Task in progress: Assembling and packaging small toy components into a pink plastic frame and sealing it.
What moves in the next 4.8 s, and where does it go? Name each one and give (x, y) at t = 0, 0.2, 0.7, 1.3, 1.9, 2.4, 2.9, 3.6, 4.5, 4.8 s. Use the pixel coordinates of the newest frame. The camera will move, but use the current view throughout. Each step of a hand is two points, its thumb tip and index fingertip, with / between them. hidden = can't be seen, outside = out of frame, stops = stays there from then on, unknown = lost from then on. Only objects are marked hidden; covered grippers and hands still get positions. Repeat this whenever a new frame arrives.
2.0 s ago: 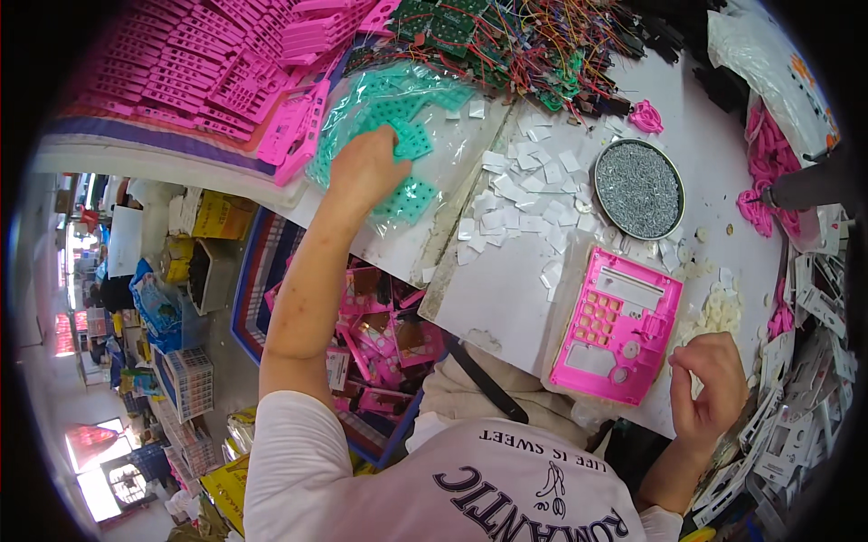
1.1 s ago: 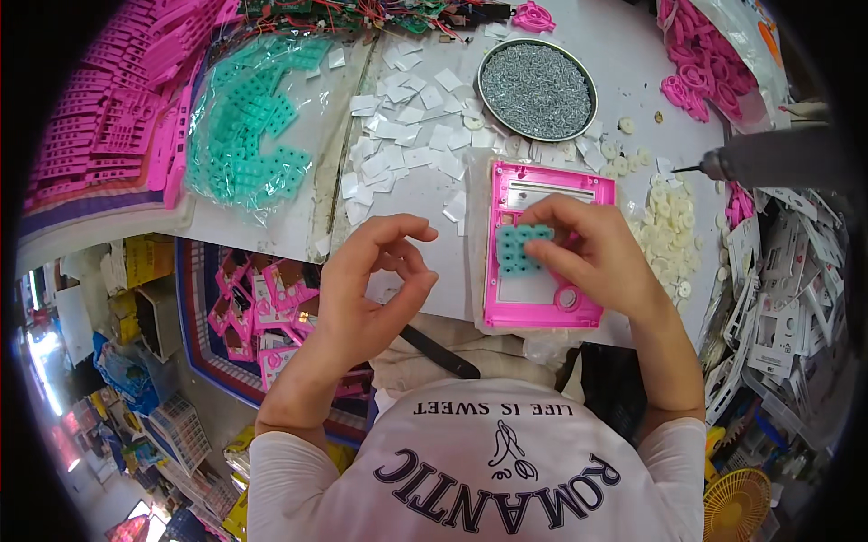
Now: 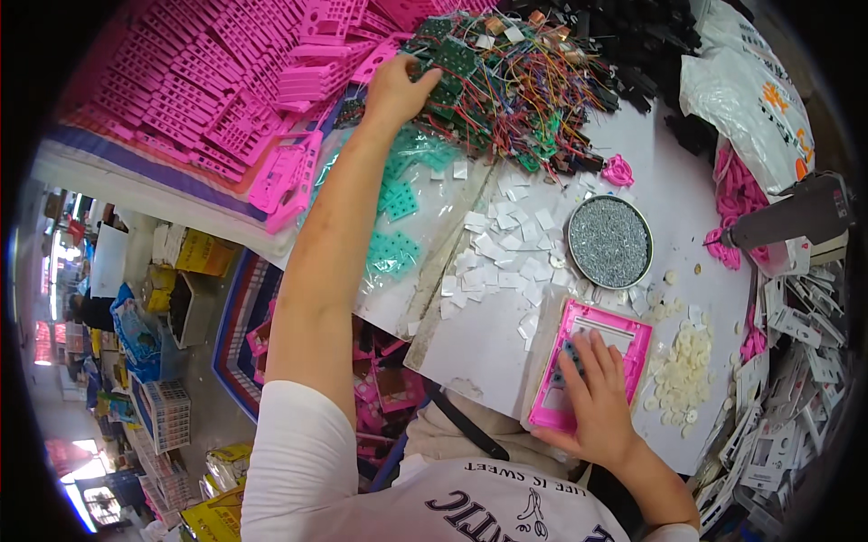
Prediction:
brown and green circuit board with wires: (456, 60) (468, 62) (600, 291) (568, 317) (544, 313) (540, 329) (543, 380) (572, 445) (573, 364) (575, 359)
pink plastic toy frame: (591, 370) (594, 370) (611, 386) (611, 386) (611, 386) (611, 386) (611, 386) (611, 386) (590, 370) (593, 368)
left hand: (439, 74)/(414, 66) (453, 61)/(431, 54) (571, 350)/(594, 343) (558, 359)/(573, 335) (553, 343)/(559, 328) (564, 360)/(577, 331) (526, 389)/(543, 376) (550, 457)/(568, 445) (520, 443)/(537, 404) (538, 437)/(558, 386)
right hand: (537, 430)/(563, 359) (553, 428)/(575, 368) (648, 312)/(621, 267) (595, 361)/(589, 315) (636, 365)/(637, 355) (649, 317)/(634, 313) (656, 445)/(639, 426) (599, 468)/(600, 440) (581, 358)/(586, 321) (590, 377)/(599, 335)

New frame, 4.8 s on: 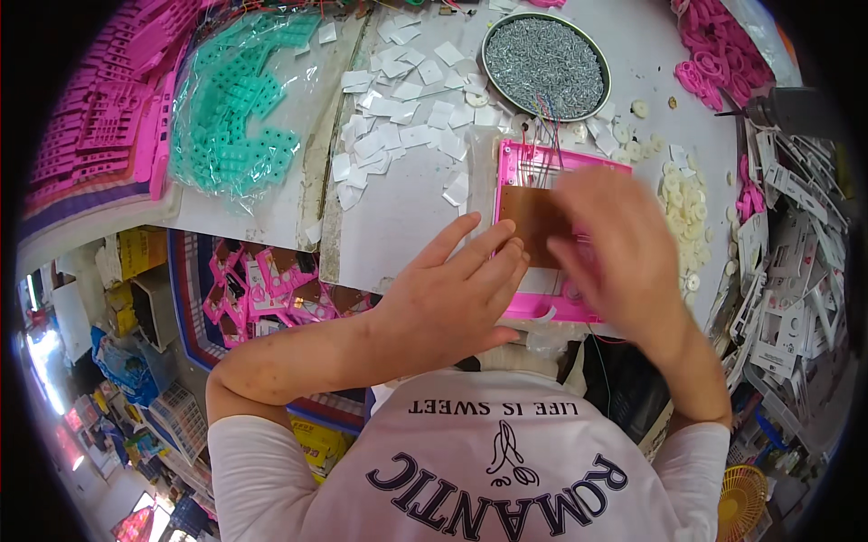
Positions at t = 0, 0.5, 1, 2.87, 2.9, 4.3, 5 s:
gray electric screwdriver: (800, 110) (800, 110) (800, 110) (767, 216) (765, 223) (751, 246) (758, 309)
left hand: (508, 335)/(519, 264) (515, 184)/(521, 169) (545, 66)/(528, 58) (550, 75)/(531, 65) (550, 107)/(536, 99) (517, 269)/(519, 267) (534, 275)/(529, 267)
right hand: (559, 246)/(559, 186) (536, 285)/(538, 236) unknown

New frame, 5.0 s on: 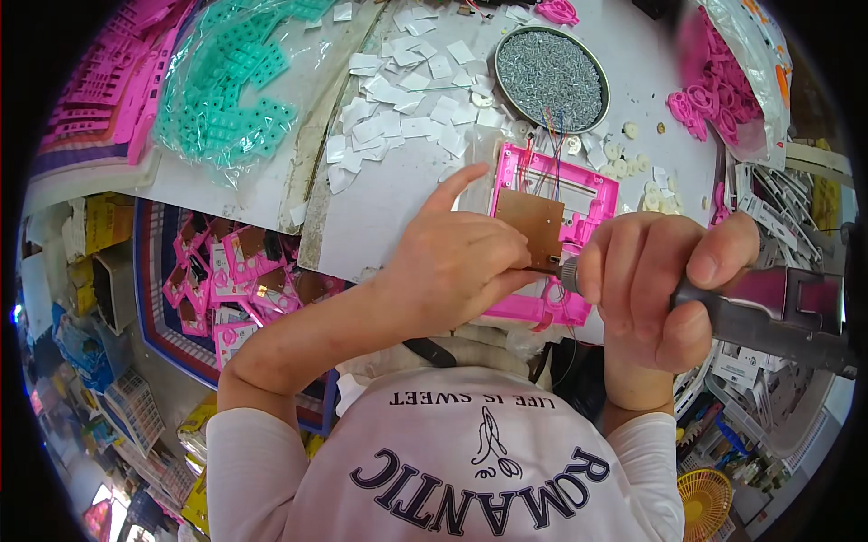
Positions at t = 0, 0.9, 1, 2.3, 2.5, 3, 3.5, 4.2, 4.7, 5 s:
gray electric screwdriver: (742, 306) (700, 221) (700, 217) (694, 327) (733, 291) (711, 76) stops
left hand: (521, 274)/(519, 265) (490, 296)/(474, 292) (489, 294)/(476, 289) (502, 297)/(503, 258) (521, 339)/(523, 309) (517, 262)/(521, 254) (509, 262)/(517, 252) (512, 271)/(515, 263) stops
right hand: (684, 342)/(702, 261) (545, 191)/(583, 164) (527, 195)/(568, 164) (543, 298)/(569, 286) (632, 308)/(668, 199) (536, 273)/(531, 237) (545, 254)/(539, 248) (538, 268)/(540, 261) stops

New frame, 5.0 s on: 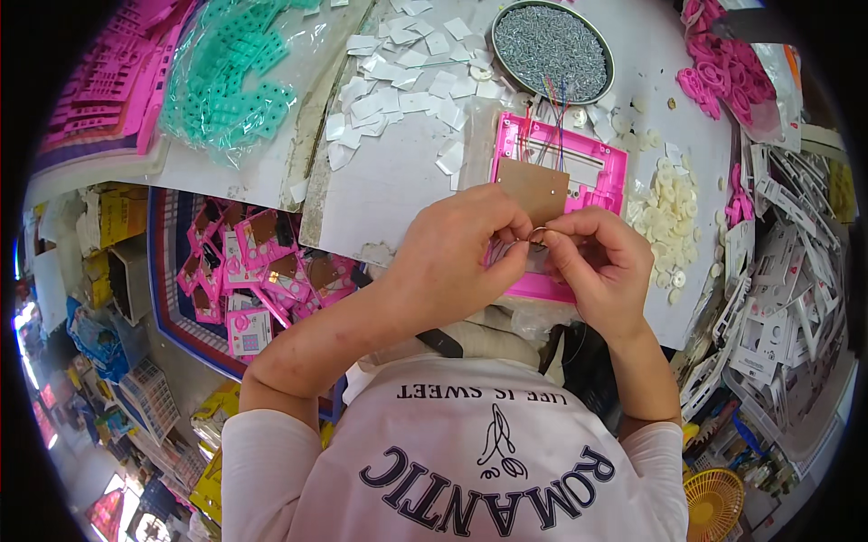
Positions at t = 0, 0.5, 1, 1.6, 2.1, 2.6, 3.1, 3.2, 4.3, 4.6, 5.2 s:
left hand: (516, 248)/(520, 235) (517, 250)/(521, 239) (508, 250)/(520, 235) (517, 250)/(523, 241) (509, 244)/(514, 238) (509, 248)/(511, 239) (497, 195)/(492, 177) (461, 167)/(446, 154) (518, 201)/(520, 213) (507, 211)/(522, 225) (516, 278)/(542, 273)
right hand: (550, 240)/(550, 232) (551, 237)/(552, 232) (549, 241)/(549, 236) (541, 255)/(550, 230) (534, 267)/(543, 258) (528, 283)/(526, 260) (526, 283)/(511, 260) (528, 287)/(512, 262) (514, 310)/(512, 248) (511, 318)/(496, 254) (578, 265)/(587, 225)

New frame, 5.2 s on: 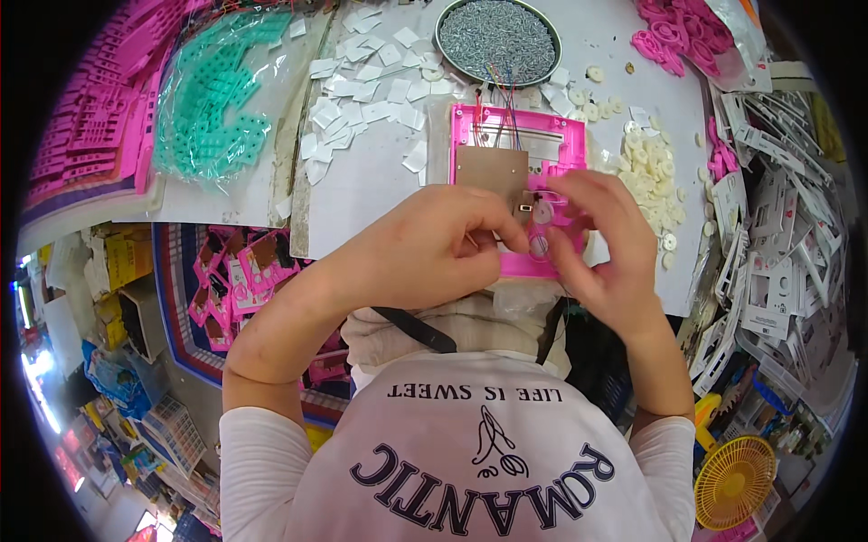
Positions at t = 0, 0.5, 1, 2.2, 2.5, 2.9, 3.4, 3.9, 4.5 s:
left hand: (487, 259)/(514, 250) (445, 225)/(472, 212) (448, 274)/(477, 248) (449, 266)/(475, 247) (449, 267)/(475, 247) (451, 278)/(480, 255) (520, 318)/(555, 277) (529, 306)/(551, 276) (495, 146)/(478, 121)
right hand: (548, 237)/(546, 193) (541, 289)/(543, 270) (576, 287)/(572, 273) (567, 284)/(570, 271) (562, 289)/(568, 277) (570, 281)/(567, 268) (568, 280)/(573, 265) (584, 312)/(575, 278) (524, 139)/(537, 144)

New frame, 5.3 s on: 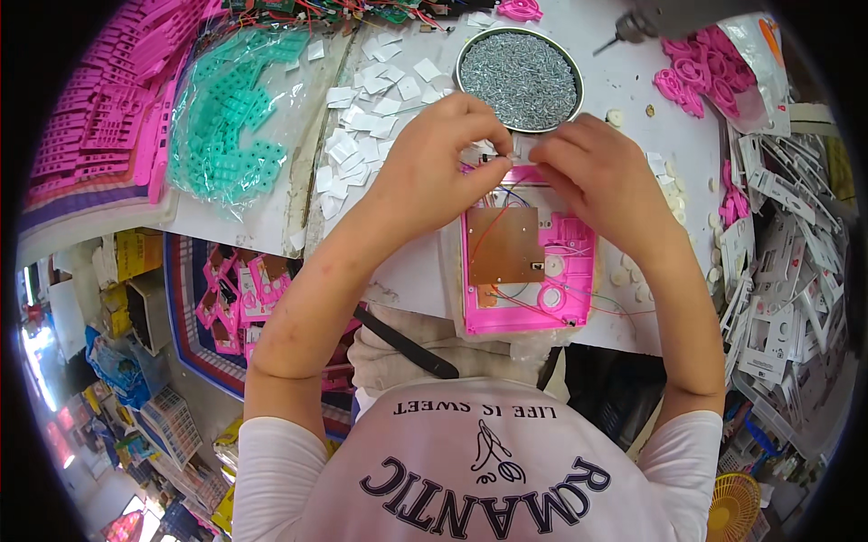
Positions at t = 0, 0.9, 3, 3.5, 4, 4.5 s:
left hand: (500, 166)/(502, 149) (533, 214)/(535, 209) (539, 202)/(528, 194) (527, 203)/(526, 197) (543, 192)/(548, 169) (508, 170)/(502, 156)
right hand: (550, 179)/(549, 165) (561, 260)/(569, 252) (564, 225)/(571, 219) (576, 255)/(561, 226) (559, 267)/(552, 218) (556, 223)/(558, 183)

